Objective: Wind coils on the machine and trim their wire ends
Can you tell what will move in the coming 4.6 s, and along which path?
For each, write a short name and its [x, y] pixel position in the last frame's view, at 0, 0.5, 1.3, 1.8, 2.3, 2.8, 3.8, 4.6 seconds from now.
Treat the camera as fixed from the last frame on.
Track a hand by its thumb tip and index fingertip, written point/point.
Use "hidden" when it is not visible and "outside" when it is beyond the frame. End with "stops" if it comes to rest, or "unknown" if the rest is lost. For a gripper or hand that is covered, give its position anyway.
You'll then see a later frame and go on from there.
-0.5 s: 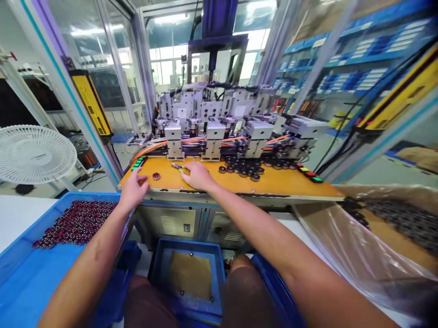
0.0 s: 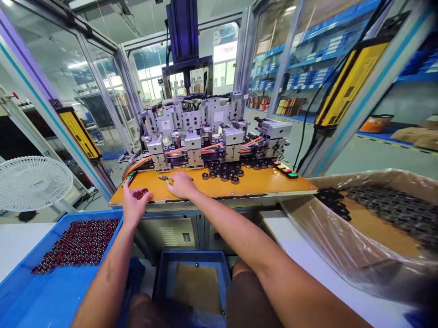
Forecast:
stator wound with red wire: [142, 192] [148, 278] [171, 304] [168, 308] [174, 317] [184, 324] outside outside
left hand: [151, 191]/[132, 179] [155, 285]/[136, 249] [172, 320]/[150, 281] [172, 318]/[148, 278] outside/[166, 302] outside/[183, 309] outside/[180, 314] outside/[171, 309]
right hand: [168, 185]/[170, 180] [162, 228]/[157, 212] outside/[190, 327] [185, 312]/[193, 327] [187, 314]/[197, 326] [188, 303]/[204, 312] [175, 314]/[189, 316] [186, 318]/outside

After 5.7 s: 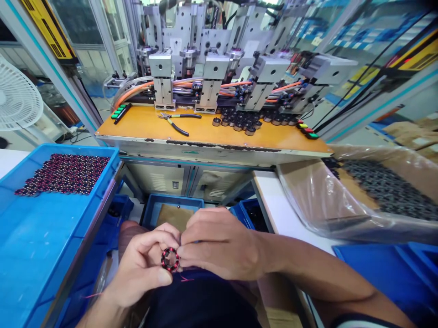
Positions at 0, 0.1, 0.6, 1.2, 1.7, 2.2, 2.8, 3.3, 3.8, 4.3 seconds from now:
stator wound with red wire: [170, 260] [171, 258] [178, 248] [178, 254] [171, 237] [166, 237] [168, 233] [174, 240] [170, 232] [167, 230]
left hand: [171, 283]/[178, 251] [173, 279]/[178, 249] [179, 261]/[182, 235] [148, 286]/[151, 246] [170, 272]/[160, 249] [167, 248]/[169, 235] [167, 243]/[172, 231] [160, 235]/[183, 234] [166, 239]/[153, 233] [167, 242]/[159, 232]
right hand: [182, 264]/[182, 261] [182, 262]/[182, 259] [189, 243]/[187, 247] [193, 248]/[188, 252] [186, 233]/[182, 237] [179, 243]/[178, 247] [181, 237]/[182, 241] [181, 228]/[183, 236] [183, 226]/[186, 235] [168, 241]/[174, 237]

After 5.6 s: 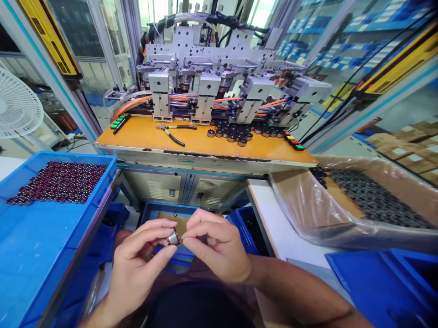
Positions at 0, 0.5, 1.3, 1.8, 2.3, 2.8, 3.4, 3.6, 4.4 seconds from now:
cutting pliers with black and green handles: [172, 131] [172, 131] [174, 142] [191, 253] [181, 258] [183, 249] [184, 261] [181, 261] [180, 260]
stator wound with red wire: [173, 239] [170, 244] [139, 232] [152, 227] [152, 230] [153, 232] [154, 238] stops
left hand: [172, 247]/[175, 234] [168, 253]/[177, 242] [136, 243]/[138, 236] [151, 236]/[153, 229] [150, 242]/[153, 232] [151, 241]/[155, 234] [150, 253]/[132, 246] stops
right hand: [187, 238]/[186, 247] [185, 248]/[191, 251] [174, 155]/[175, 139] [202, 284]/[184, 240] [196, 294]/[175, 245] [194, 277]/[174, 239] [210, 299]/[180, 248] [207, 300]/[178, 247] [204, 301]/[168, 249]

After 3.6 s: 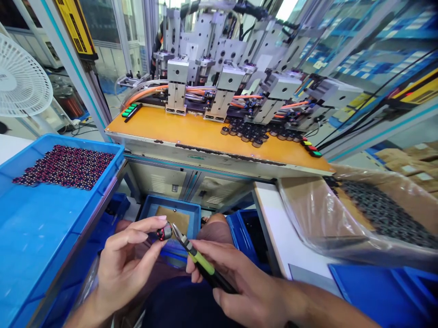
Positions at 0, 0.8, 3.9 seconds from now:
cutting pliers with black and green handles: [199, 258] [197, 256] [179, 93]
left hand: [156, 247]/[145, 237] [157, 247]/[146, 238] [199, 137]/[201, 123]
right hand: [216, 298]/[192, 242] [212, 299]/[179, 243] [248, 125]/[249, 118]

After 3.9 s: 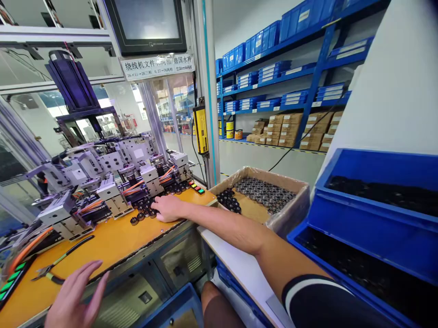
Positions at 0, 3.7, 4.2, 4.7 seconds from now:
left hand: [104, 280]/[101, 264] [278, 225]/[274, 222] [282, 209]/[276, 203] [272, 257]/[262, 243]
right hand: [157, 215]/[155, 208] [394, 314]/[386, 317] [343, 274]/[356, 278] [332, 259]/[320, 255]

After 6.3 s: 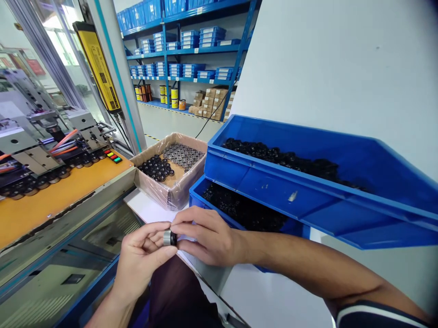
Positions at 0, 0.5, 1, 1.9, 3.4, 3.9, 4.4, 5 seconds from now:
bare metal stator core: [168, 238] [168, 238] [167, 241] [167, 244] [155, 250] [151, 244] [163, 250] [170, 248]
black plastic end cap: [174, 239] [174, 239] [172, 242] [172, 245] [152, 251] [147, 245] [159, 251] [166, 248]
left hand: [178, 248]/[172, 224] [179, 250]/[172, 226] [178, 251]/[172, 227] [177, 257]/[172, 231] [170, 256]/[161, 240] [159, 251]/[153, 234] [174, 262]/[167, 238] [180, 259]/[173, 233]
right hand: [179, 242]/[172, 234] [177, 243]/[173, 233] [178, 243]/[172, 235] [176, 251]/[171, 239] [244, 165]/[230, 165] [252, 150]/[262, 159] [182, 246]/[170, 243] [182, 252]/[175, 244]

